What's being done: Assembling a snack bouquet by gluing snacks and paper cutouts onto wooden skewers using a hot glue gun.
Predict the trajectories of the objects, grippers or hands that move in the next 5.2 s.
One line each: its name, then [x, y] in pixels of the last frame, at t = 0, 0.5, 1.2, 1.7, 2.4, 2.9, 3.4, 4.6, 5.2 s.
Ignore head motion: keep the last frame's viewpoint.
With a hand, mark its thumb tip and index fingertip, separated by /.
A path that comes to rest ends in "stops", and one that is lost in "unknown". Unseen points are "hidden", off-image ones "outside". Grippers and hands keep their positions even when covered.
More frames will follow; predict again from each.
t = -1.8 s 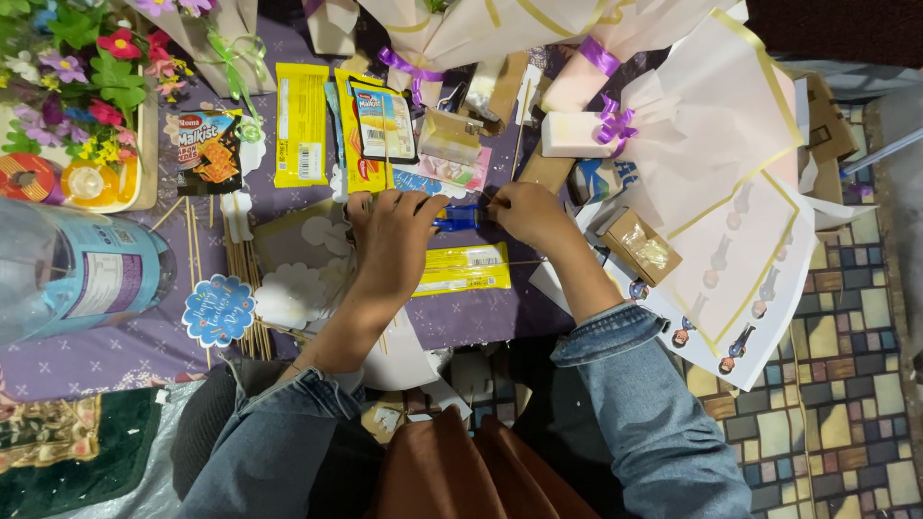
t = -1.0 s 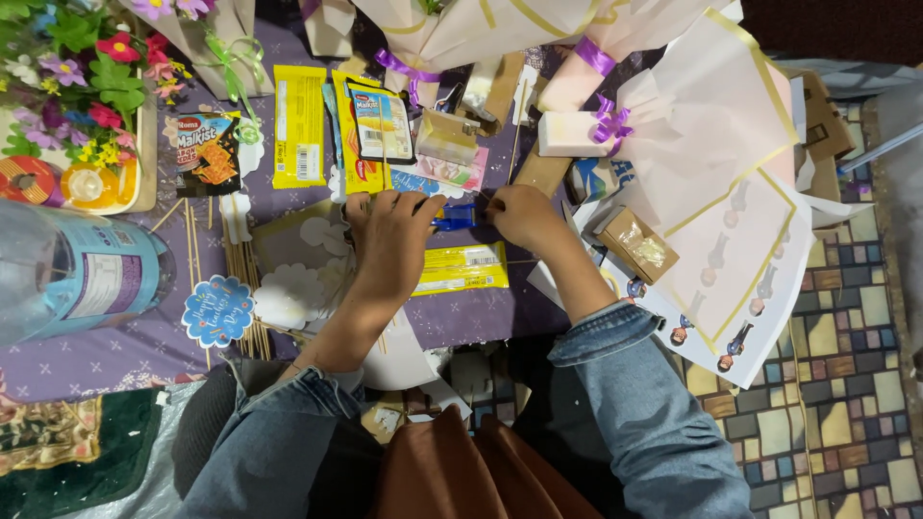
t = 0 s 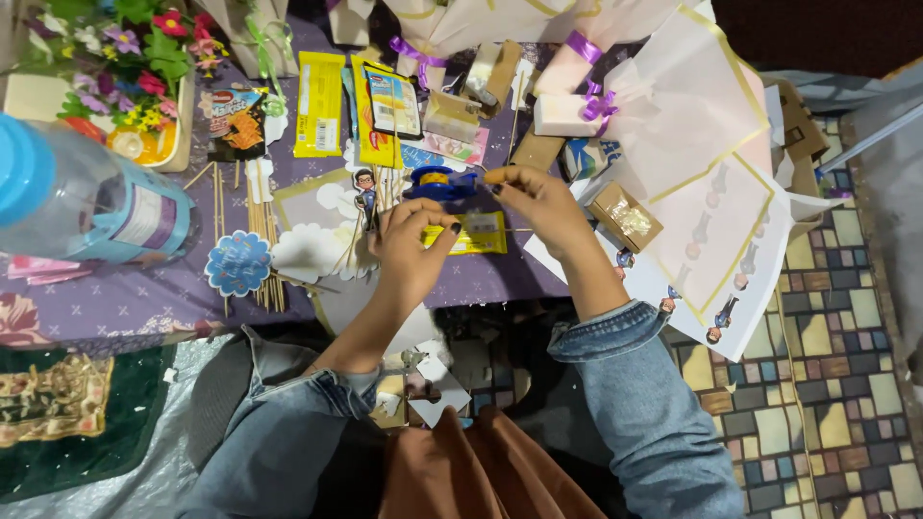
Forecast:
blue tape dispenser: [440, 183] [440, 183] [440, 183] [440, 183] [440, 183] [440, 183] [440, 183] [434, 148] [441, 169]
strip of clear tape: [467, 199] [439, 215] [434, 213] [418, 228] hidden hidden hidden hidden hidden
left hand: [453, 233]/[449, 229] [438, 233]/[435, 225] [404, 225]/[406, 218] [398, 247]/[400, 225] [430, 289]/[424, 241] [434, 290]/[425, 246] [434, 290]/[424, 245] [430, 232]/[411, 213] [430, 188]/[430, 143]
right hand: [497, 190]/[487, 178] [455, 214]/[459, 212] [463, 206]/[461, 204] [436, 225]/[436, 224] [431, 221]/[432, 214] [428, 226]/[433, 217] [429, 228]/[435, 215] [463, 165]/[462, 148] [471, 187]/[463, 187]

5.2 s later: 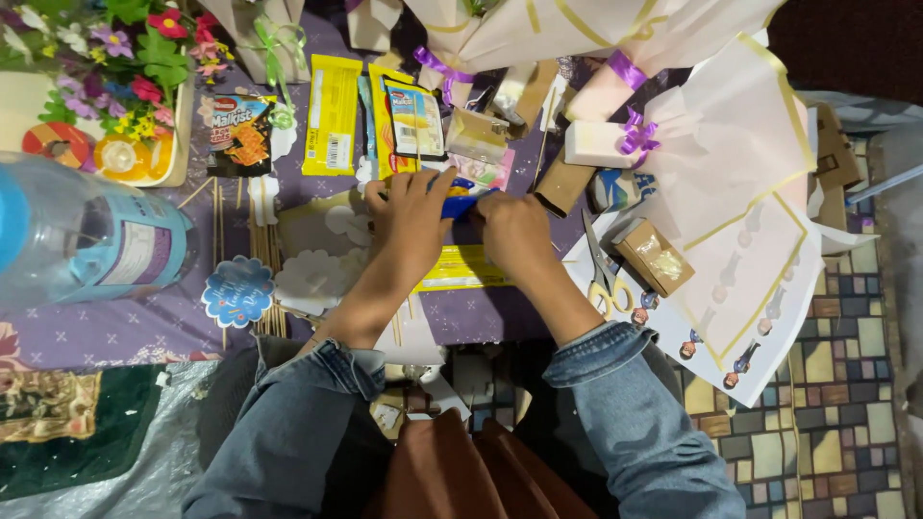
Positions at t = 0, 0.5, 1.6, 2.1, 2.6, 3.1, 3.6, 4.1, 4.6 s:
blue tape dispenser: [459, 199] [475, 209] [476, 212] [477, 211] [477, 211] [478, 212] [461, 203] stops
strip of clear tape: hidden hidden [498, 201] [506, 205] [502, 204] [509, 209] [503, 255] [500, 251] [480, 259]
left hand: [447, 223]/[451, 175] [454, 221]/[469, 183] [469, 214]/[469, 186] [462, 220]/[469, 190] [461, 217]/[467, 191] [465, 218]/[467, 193] [497, 265]/[490, 257] [469, 276]/[469, 268] [458, 274]/[464, 262]
right hand: [489, 219]/[481, 218] [517, 197]/[496, 192] [509, 205]/[515, 204] [514, 205]/[522, 208] [509, 206]/[514, 205] [516, 212]/[523, 210] [510, 254]/[515, 255] [527, 244]/[520, 230] [498, 259]/[502, 255]

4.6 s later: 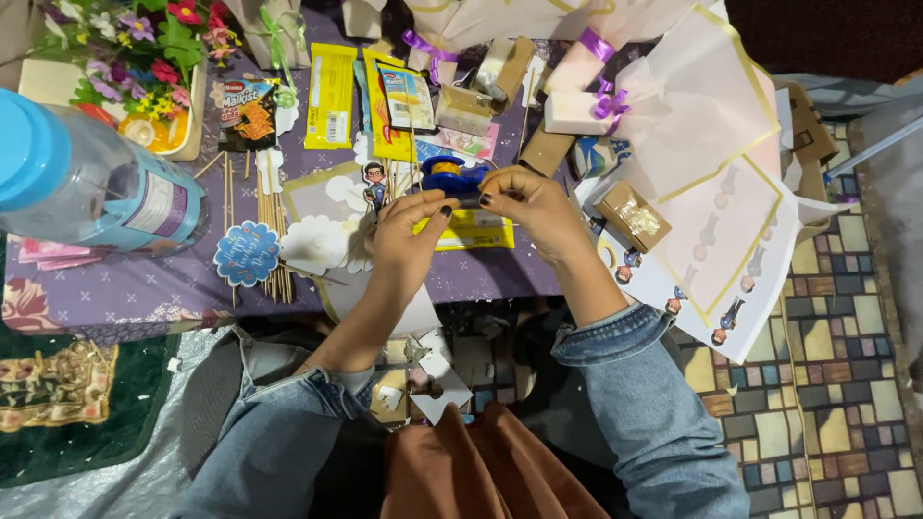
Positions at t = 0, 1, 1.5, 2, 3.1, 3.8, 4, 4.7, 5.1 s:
blue tape dispenser: [453, 176] [453, 176] [453, 176] [453, 176] [453, 176] [453, 176] [453, 176] [449, 150] [455, 165]
strip of clear tape: [466, 202] [439, 215] [442, 217] hidden hidden hidden hidden hidden hidden
left hand: [446, 215]/[452, 205] [419, 222]/[427, 201] [418, 232]/[427, 209] [448, 279]/[446, 233] [452, 280]/[451, 235] [448, 287]/[448, 246] [451, 282]/[442, 258] [440, 175]/[434, 134] [436, 177]/[434, 148]
right hand: [482, 201]/[486, 198] [460, 215]/[459, 216] [465, 214]/[460, 211] [462, 209]/[462, 208] [454, 219]/[459, 198] [455, 205]/[459, 202] [457, 201]/[463, 197] [477, 172]/[480, 136] [478, 190]/[486, 159]

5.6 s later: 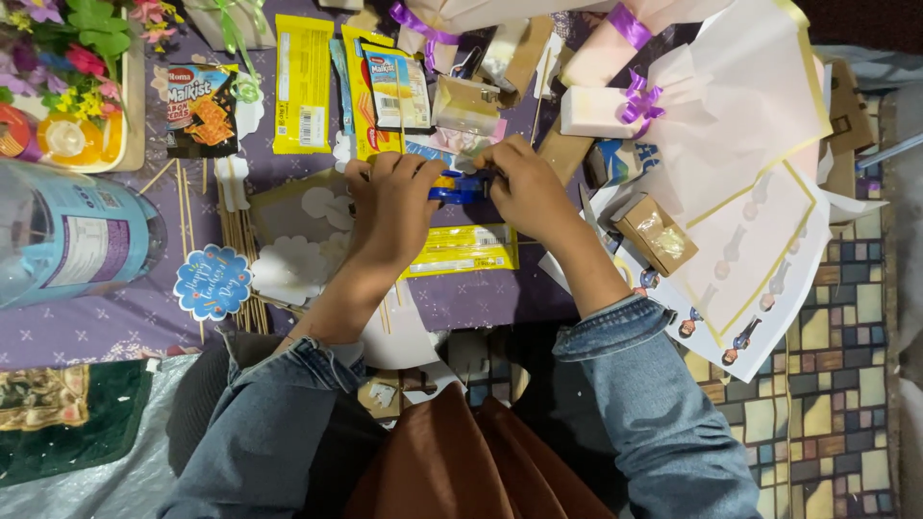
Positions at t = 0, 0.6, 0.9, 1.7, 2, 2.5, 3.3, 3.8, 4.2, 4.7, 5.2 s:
strip of clear tape: hidden hidden hidden hidden [480, 182] [490, 184] [491, 184] [491, 184] [496, 201] [483, 253] [471, 252]
left hand: [432, 201]/[443, 169] [451, 196]/[452, 163] [451, 196]/[450, 162] [460, 200]/[444, 157] [458, 203]/[455, 159] [453, 201]/[456, 165] [452, 197]/[450, 161] [449, 197]/[451, 165] [442, 216]/[458, 168] [471, 267]/[472, 260] [447, 262]/[445, 255]
right hand: [493, 183]/[480, 165] [467, 186]/[476, 184] [474, 184]/[473, 181] [476, 186]/[480, 187] [489, 188]/[497, 188] [500, 187]/[508, 190] [495, 191]/[500, 189] [497, 194]/[499, 190] [514, 200]/[511, 202] [498, 253]/[501, 259] [494, 263]/[488, 244]

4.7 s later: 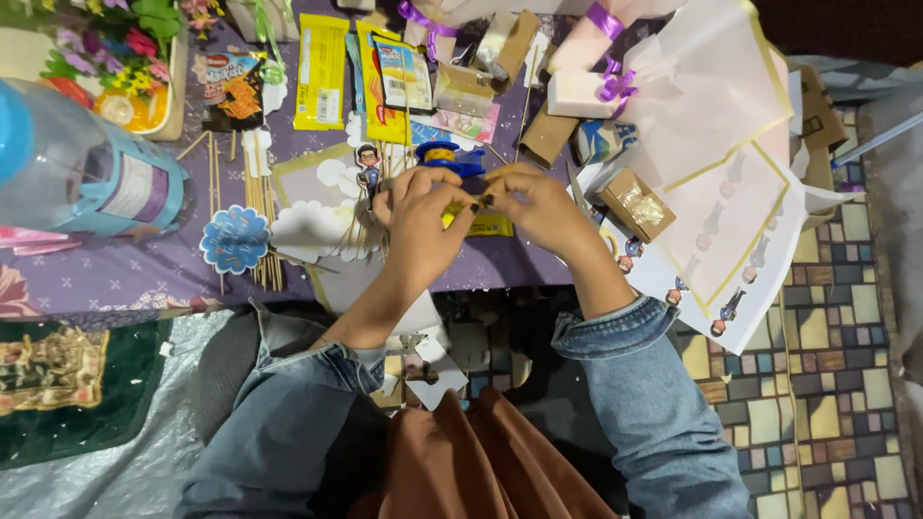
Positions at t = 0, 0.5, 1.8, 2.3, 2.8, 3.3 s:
strip of clear tape: [479, 199] [468, 194] [436, 196] [431, 196] [433, 201] [436, 202]
left hand: [468, 213]/[470, 206] [447, 206]/[445, 201] [410, 198]/[418, 180] [398, 209]/[404, 170] [400, 216]/[407, 175] [410, 235]/[425, 203]
right hand: [492, 197]/[495, 203] [488, 198]/[483, 186] [460, 200]/[459, 204] [461, 198]/[452, 196] [458, 204]/[454, 203] [461, 199]/[460, 198]

